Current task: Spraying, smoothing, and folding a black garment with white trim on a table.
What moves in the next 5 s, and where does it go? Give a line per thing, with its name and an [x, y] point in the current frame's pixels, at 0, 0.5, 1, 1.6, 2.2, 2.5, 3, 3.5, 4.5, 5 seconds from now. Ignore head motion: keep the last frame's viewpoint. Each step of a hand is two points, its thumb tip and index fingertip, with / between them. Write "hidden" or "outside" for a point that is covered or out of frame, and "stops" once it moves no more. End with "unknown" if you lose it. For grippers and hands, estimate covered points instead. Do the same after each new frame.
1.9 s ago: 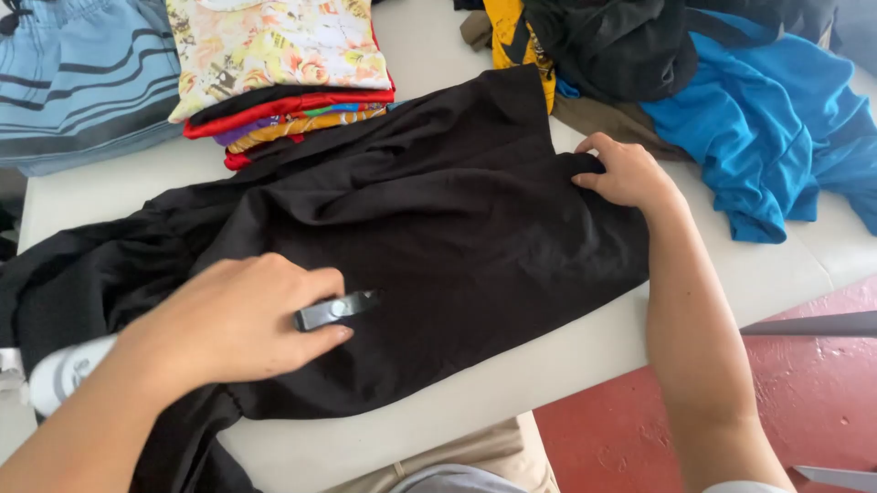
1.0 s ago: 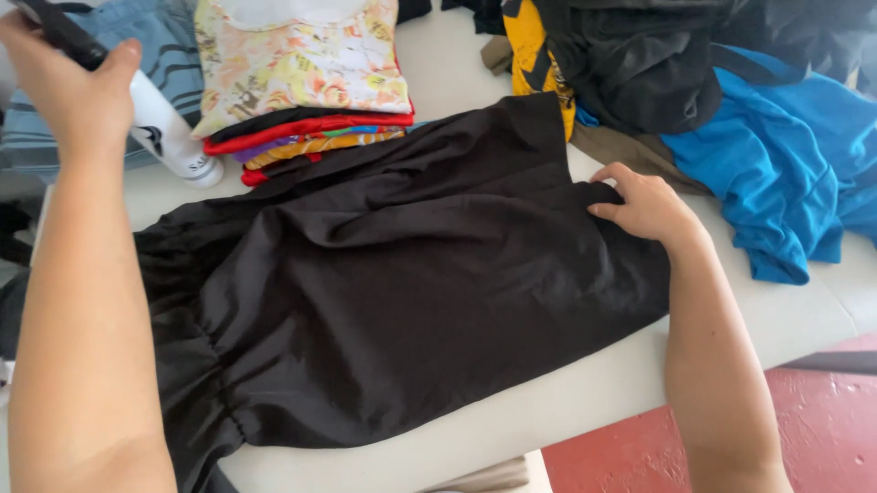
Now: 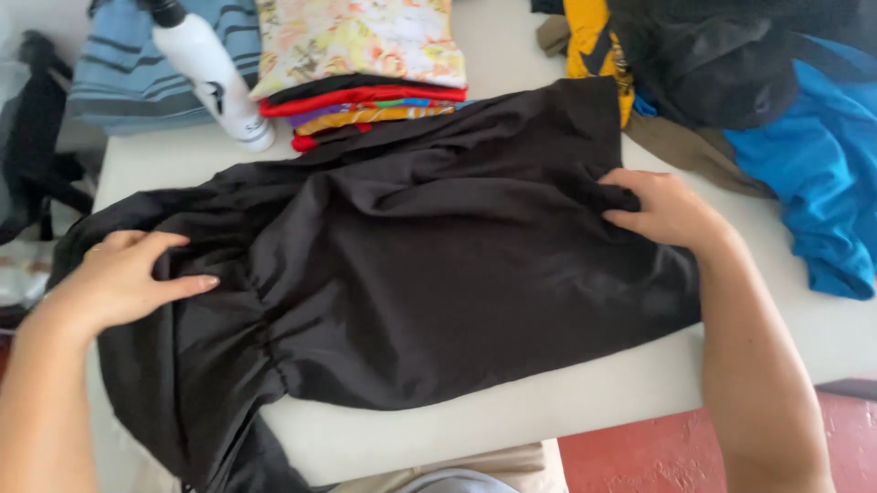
black dress with white trim: [384, 267] [407, 271] [434, 226] [430, 205] [422, 203] [421, 220] [397, 228] [380, 221] [412, 194] [382, 257]
left hand: [215, 277]/[184, 241] [248, 274]/[247, 260] [269, 217]/[257, 187] [213, 218]/[199, 195] [264, 246]/[257, 210] [287, 281]/[275, 244] [306, 353]/[312, 297] [314, 321]/[344, 297] [225, 279]/[223, 211] unknown
right hand: [609, 215]/[598, 187] [614, 175]/[611, 126] [565, 164]/[565, 141] [532, 210]/[496, 202] [441, 264]/[417, 244] [422, 395]/[393, 408] [399, 382]/[377, 400] [437, 300]/[402, 285] [590, 182]/[575, 142] [579, 293]/[548, 269]

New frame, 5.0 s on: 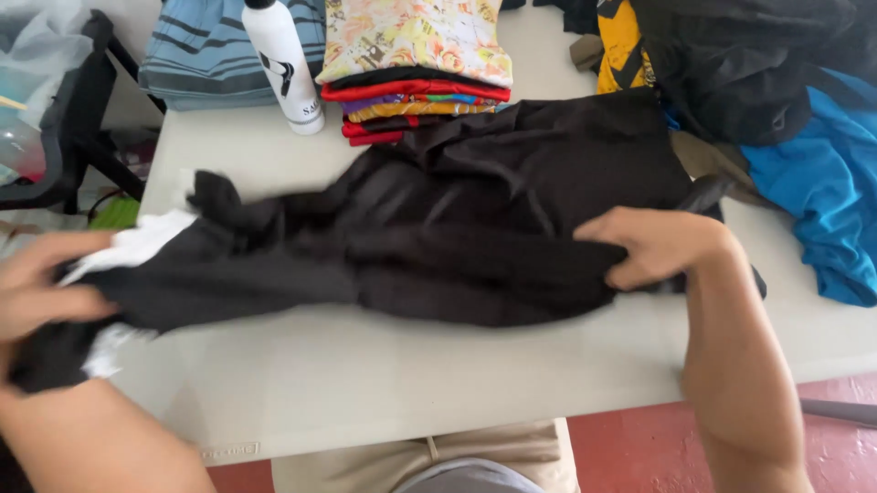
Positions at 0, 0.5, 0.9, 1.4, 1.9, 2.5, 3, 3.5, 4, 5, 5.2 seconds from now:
black dress with white trim: [425, 240] [413, 269] [406, 270] [418, 248] [421, 243] [413, 216] [410, 216] [404, 221] [428, 269] [400, 298] [394, 304]
right hand: [611, 281]/[582, 259] [668, 150]/[644, 133] [612, 151]/[593, 130] [620, 202]/[617, 149] [670, 218]/[666, 201] [645, 189]/[660, 158] [632, 224]/[610, 207] [557, 299]/[542, 241] [818, 468]/[721, 428] [624, 308]/[617, 281] [593, 200]/[588, 171]

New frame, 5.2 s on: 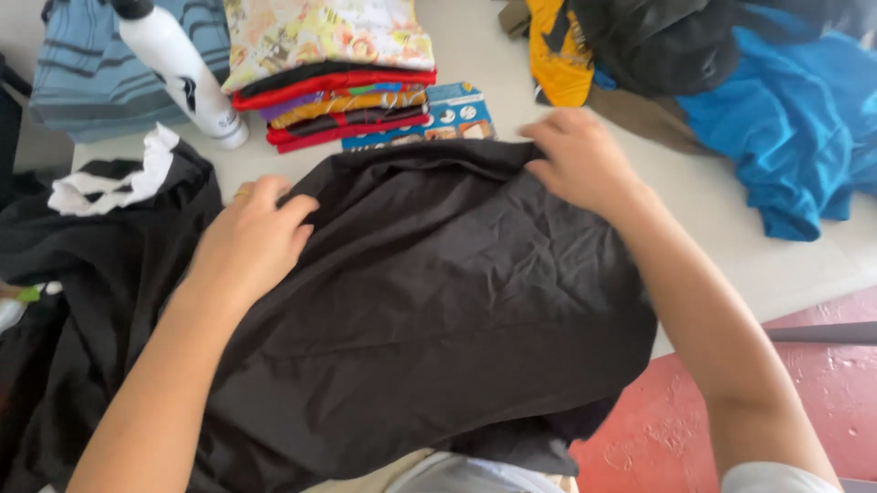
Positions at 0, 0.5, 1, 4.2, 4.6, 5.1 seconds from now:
black dress with white trim: [349, 308] [349, 309] [340, 317] [341, 299] [335, 298] [333, 306]
left hand: [298, 234]/[301, 212] [262, 215]/[258, 196] [212, 203]/[207, 205] [172, 187]/[159, 195] [102, 188]/[101, 192] [136, 195]/[136, 201]
right hand: [540, 171]/[530, 142] [616, 143]/[601, 125] [587, 156]/[580, 137] [791, 49]/[800, 29] [688, 71]/[689, 34] [656, 63]/[669, 64]

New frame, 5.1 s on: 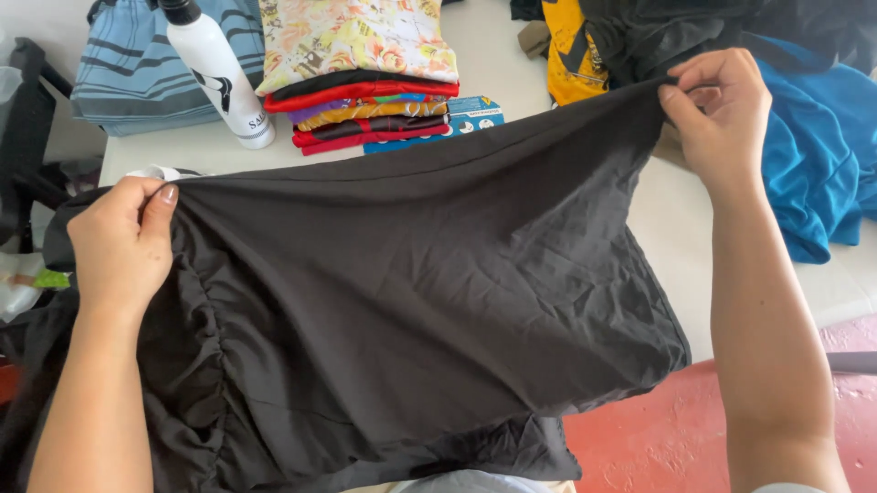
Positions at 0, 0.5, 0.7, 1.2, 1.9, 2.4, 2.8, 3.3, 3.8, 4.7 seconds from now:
black dress with white trim: [349, 308] [360, 340] [371, 314] [364, 303] [368, 307] [369, 297] [367, 302] [374, 302] [378, 300] [357, 304]
left hand: [166, 192]/[165, 198] [189, 308]/[171, 312] [271, 204]/[269, 211] [230, 198]/[219, 218] [373, 185]/[367, 180] [420, 208]/[408, 176] [417, 213]/[407, 179] [417, 218]/[405, 182] [404, 196]/[395, 176] [328, 172]/[318, 159]
right hand: [673, 88]/[686, 91] [796, 116]/[784, 94] [650, 116]/[643, 82] [577, 132]/[560, 101] [465, 184]/[460, 165] [562, 136]/[561, 109] [529, 159]/[536, 120] [490, 210]/[485, 172] [582, 155]/[572, 136] [462, 221]/[468, 176]

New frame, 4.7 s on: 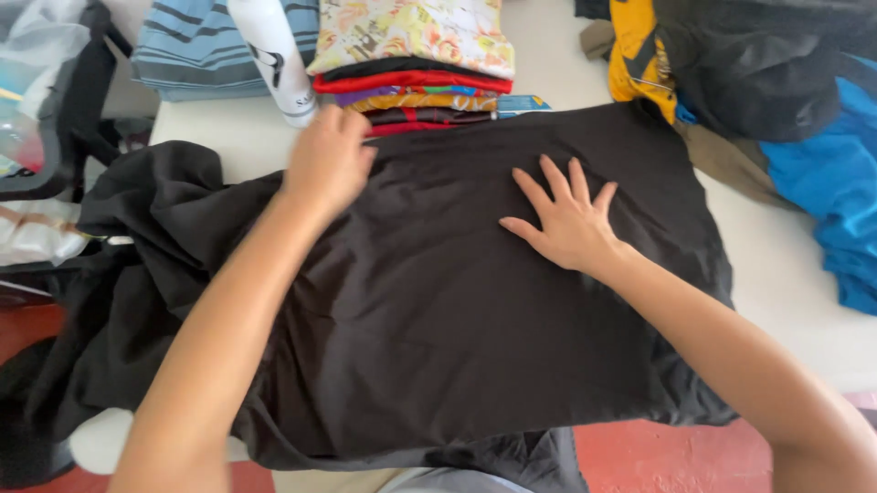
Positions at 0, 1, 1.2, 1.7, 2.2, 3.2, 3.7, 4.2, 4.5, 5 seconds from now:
black dress with white trim: [391, 288] [403, 302] [403, 302] [400, 287] [404, 271] [416, 274] [405, 271] [411, 265] [413, 253] [418, 248]
left hand: [376, 151]/[367, 138] [439, 239]/[429, 198] [437, 228]/[427, 200] [364, 153]/[350, 145] [355, 121]/[360, 123] [450, 230]/[430, 180] [430, 201]/[411, 180] [367, 169]/[365, 147] [366, 149]/[364, 142] [398, 157]/[388, 133]
right hand: [506, 217]/[517, 170] [693, 233]/[685, 200] [748, 225]/[758, 206] [668, 179]/[679, 167] [643, 103]/[653, 81] [691, 209]/[699, 171] [641, 191]/[660, 166] [657, 179]/[663, 166] [655, 138]/[659, 130] [601, 163]/[619, 129]

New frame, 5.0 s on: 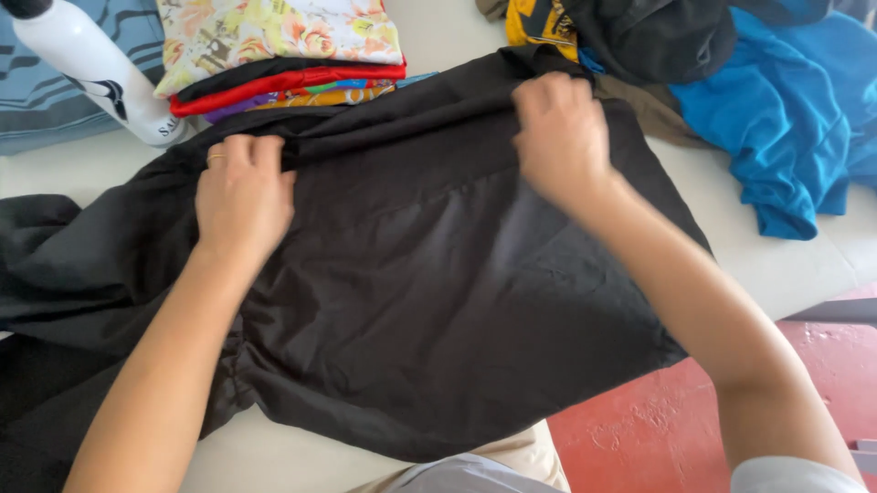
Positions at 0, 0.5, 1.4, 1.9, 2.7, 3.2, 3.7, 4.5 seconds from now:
black dress with white trim: [343, 274] [368, 273] [376, 270] [376, 270] [372, 264] [384, 253] [385, 256] [379, 251]
left hand: [297, 179]/[279, 155] [384, 223]/[370, 181] [388, 223]/[370, 182] [387, 223]/[370, 183] [345, 206]/[325, 168] [358, 224]/[351, 182] [373, 244]/[343, 191] [351, 166]/[340, 144]
right hand: [516, 145]/[525, 108] [565, 182]/[572, 143] [625, 181]/[637, 146] [479, 235]/[474, 192] [590, 146]/[582, 120] [511, 212]/[520, 167] [612, 241]/[637, 199] [655, 164]/[677, 117]

